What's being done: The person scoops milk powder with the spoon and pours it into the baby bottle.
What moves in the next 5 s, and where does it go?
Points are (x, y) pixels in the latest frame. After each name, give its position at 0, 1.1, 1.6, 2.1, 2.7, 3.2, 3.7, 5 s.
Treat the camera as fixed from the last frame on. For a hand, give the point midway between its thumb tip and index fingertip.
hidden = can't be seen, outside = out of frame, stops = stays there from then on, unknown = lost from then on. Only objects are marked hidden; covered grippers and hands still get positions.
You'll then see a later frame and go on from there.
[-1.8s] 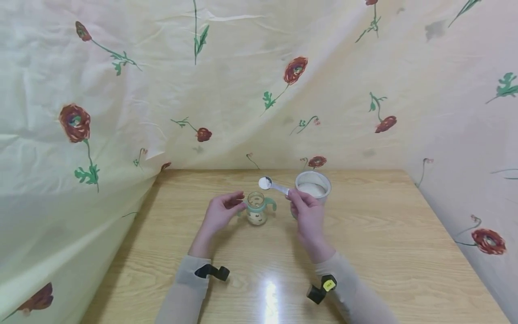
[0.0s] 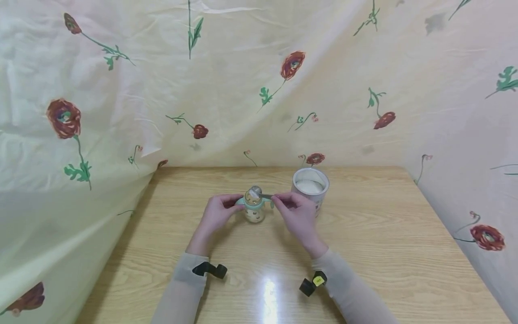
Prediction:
metal measuring spoon: (265, 196) (263, 200) (264, 200) (264, 199) (264, 201) (265, 197) (285, 182) (318, 184)
left hand: (253, 202) (253, 203) (253, 203) (253, 202) (253, 203) (253, 202) (254, 188) (312, 187)
right hand: (283, 199) (280, 206) (279, 207) (281, 204) (280, 206) (282, 201) (308, 188) (329, 186)

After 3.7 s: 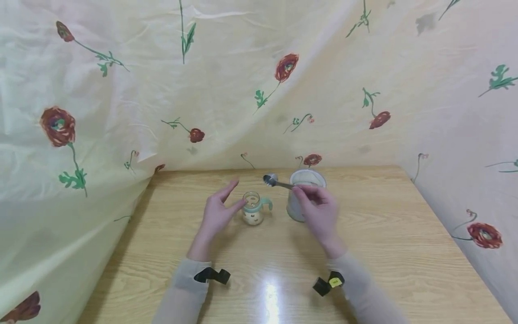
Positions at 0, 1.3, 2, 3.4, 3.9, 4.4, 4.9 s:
metal measuring spoon: (281, 184) (314, 185) (312, 186) (307, 191) (307, 190) (308, 186) (313, 183)
left hand: (251, 190) (309, 188) stops
right hand: (304, 190) (326, 187) (323, 190) (317, 192) (315, 188) (324, 182) (334, 181)

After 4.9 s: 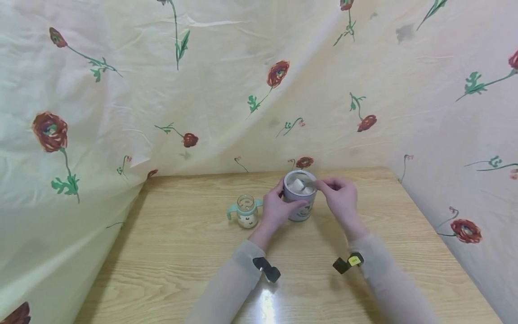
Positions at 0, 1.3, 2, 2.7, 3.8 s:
left hand: (304, 188) (303, 188) (304, 188) (305, 188) (292, 186)
right hand: (325, 182) (333, 187) stops

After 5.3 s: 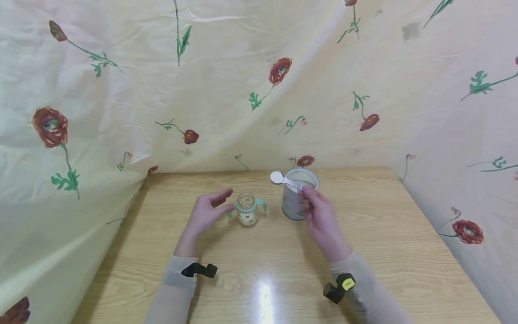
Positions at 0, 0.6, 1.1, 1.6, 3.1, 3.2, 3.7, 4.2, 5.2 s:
metal measuring spoon: (288, 182) (276, 183) (263, 185) (259, 187) (257, 198) stops
left hand: (242, 198) (244, 201) (245, 202) (245, 203) (245, 206) stops
right hand: (314, 188) (300, 189) (285, 190) (282, 191) (277, 200) (276, 201) (276, 205) stops

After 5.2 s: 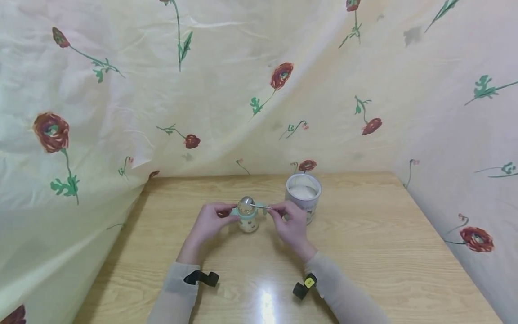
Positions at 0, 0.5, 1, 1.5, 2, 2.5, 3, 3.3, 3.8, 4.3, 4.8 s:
metal measuring spoon: (257, 206) (255, 207) (256, 208) (256, 207) (256, 206) (258, 205) (259, 201) (265, 200) (287, 190) (310, 184) (309, 183)
left hand: (248, 212) (249, 212) (248, 211) (248, 210) (248, 210) (247, 210) (245, 206) (243, 199) (253, 192) (293, 192) (305, 190)
right hand: (278, 210) (276, 211) (275, 212) (276, 211) (275, 210) (277, 209) (281, 206) (287, 205) (312, 194) (331, 187) (322, 188)

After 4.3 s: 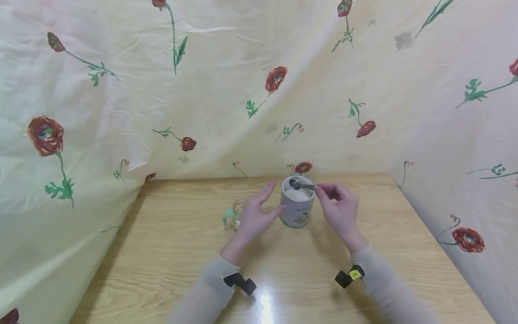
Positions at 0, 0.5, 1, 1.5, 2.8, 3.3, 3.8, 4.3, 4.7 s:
metal measuring spoon: (304, 185) (303, 185) (299, 190) (297, 195) (299, 192) (301, 192) (307, 191) stops
left hand: (288, 194) (300, 192) stops
right hand: (326, 188) (316, 190) (309, 195) (306, 197) (313, 188) (319, 191) (327, 197) stops

